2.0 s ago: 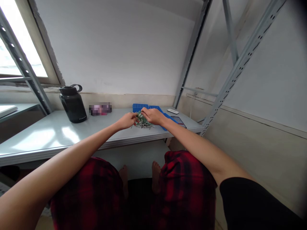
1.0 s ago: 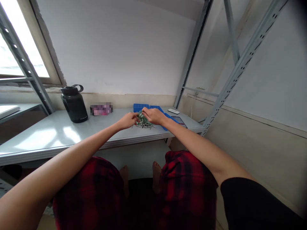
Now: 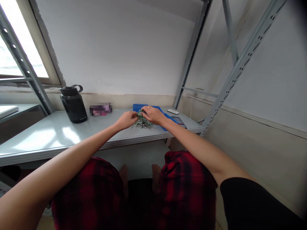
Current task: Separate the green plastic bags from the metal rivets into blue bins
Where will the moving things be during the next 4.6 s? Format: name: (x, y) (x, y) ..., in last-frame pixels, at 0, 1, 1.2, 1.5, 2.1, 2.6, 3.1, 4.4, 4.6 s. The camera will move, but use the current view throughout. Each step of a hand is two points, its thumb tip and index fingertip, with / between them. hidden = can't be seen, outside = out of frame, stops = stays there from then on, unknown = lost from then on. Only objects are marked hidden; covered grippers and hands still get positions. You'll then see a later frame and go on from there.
small green plastic bag: (141, 116) (143, 109) (143, 111) (143, 111) (144, 107) (166, 118) hidden hidden hidden
left hand: (138, 118)/(137, 121) (141, 109)/(139, 110) (142, 111)/(140, 112) (140, 111)/(139, 112) (140, 112)/(142, 112) (140, 125)/(143, 126) (135, 127)/(135, 128) (135, 122)/(135, 123) (139, 114)/(138, 114)
right hand: (142, 113)/(141, 112) (144, 105)/(145, 105) (144, 108)/(145, 107) (144, 103)/(148, 106) (144, 105)/(143, 105) (167, 116)/(167, 117) unknown

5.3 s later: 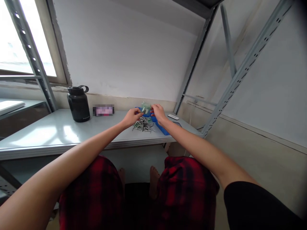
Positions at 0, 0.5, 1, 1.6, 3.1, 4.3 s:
small green plastic bag: (146, 109) (145, 111) (143, 111) (144, 111) (144, 115) (148, 114)
right hand: (152, 107)/(150, 108) (144, 111)/(145, 113) (144, 113)/(144, 114) (144, 112)/(146, 116) (143, 110)/(141, 113) (152, 106)/(152, 106)

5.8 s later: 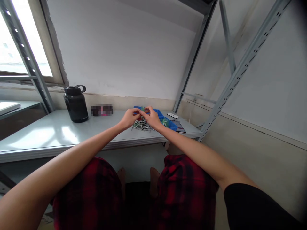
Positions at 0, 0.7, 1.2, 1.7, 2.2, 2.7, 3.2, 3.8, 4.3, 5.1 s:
small green plastic bag: (143, 110) (143, 116) (144, 115) (145, 112) (143, 112) (146, 113) (144, 111) stops
left hand: (142, 114)/(142, 116) (142, 124)/(145, 117) (144, 122)/(141, 124) (144, 114)/(139, 118) (144, 115)/(145, 115) (142, 115)/(141, 115) (142, 114)/(140, 116) (142, 114)/(140, 116) (144, 115)/(145, 116) (142, 114)/(140, 114)
right hand: (139, 111)/(143, 110) (141, 112)/(142, 116) (147, 108)/(151, 114) (149, 108)/(149, 104) (142, 109)/(142, 109) (149, 110)/(145, 108) (147, 109)/(146, 106) (148, 108)/(148, 106) (142, 110)/(144, 109) (147, 110)/(147, 107)

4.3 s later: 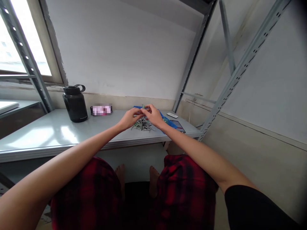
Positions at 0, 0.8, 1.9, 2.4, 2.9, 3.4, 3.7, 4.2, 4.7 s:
small green plastic bag: (143, 109) (143, 111) (148, 113) (147, 116) (143, 113) (148, 109) (154, 107) (164, 121) (166, 122)
left hand: (144, 115)/(145, 115) (142, 114)/(140, 114) (144, 111)/(145, 115) (146, 115)/(144, 114) (141, 111)/(139, 114) (139, 113)/(140, 114) (141, 122)/(142, 121) (138, 128)/(139, 128) (135, 131)/(136, 131)
right hand: (141, 109)/(143, 109) (146, 110)/(147, 107) (150, 108)/(149, 110) (147, 111)/(145, 111) (143, 109)/(148, 111) (149, 106)/(154, 108) (155, 105)/(158, 107) (163, 117)/(164, 117) (168, 120)/(167, 118)

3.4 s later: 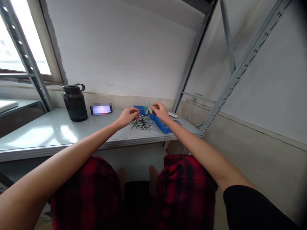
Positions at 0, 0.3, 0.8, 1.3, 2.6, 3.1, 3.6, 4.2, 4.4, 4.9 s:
small green plastic bag: (148, 109) (154, 107) (164, 121) (166, 121) stops
small green plastic bag: hidden hidden hidden hidden (131, 119) (133, 118) (136, 116) (137, 116) (138, 116) (144, 111)
left hand: (139, 112)/(140, 113) (141, 121)/(141, 120) (138, 127)/(139, 127) (135, 130)/(136, 131) (130, 134)/(130, 135) (130, 134)/(130, 133) (130, 134)/(130, 133) (130, 134)/(130, 133) (129, 134)/(130, 133) (136, 121)/(135, 121)
right hand: (149, 105)/(154, 108) (155, 104)/(158, 106) (163, 117)/(164, 117) (168, 120)/(167, 117) unknown

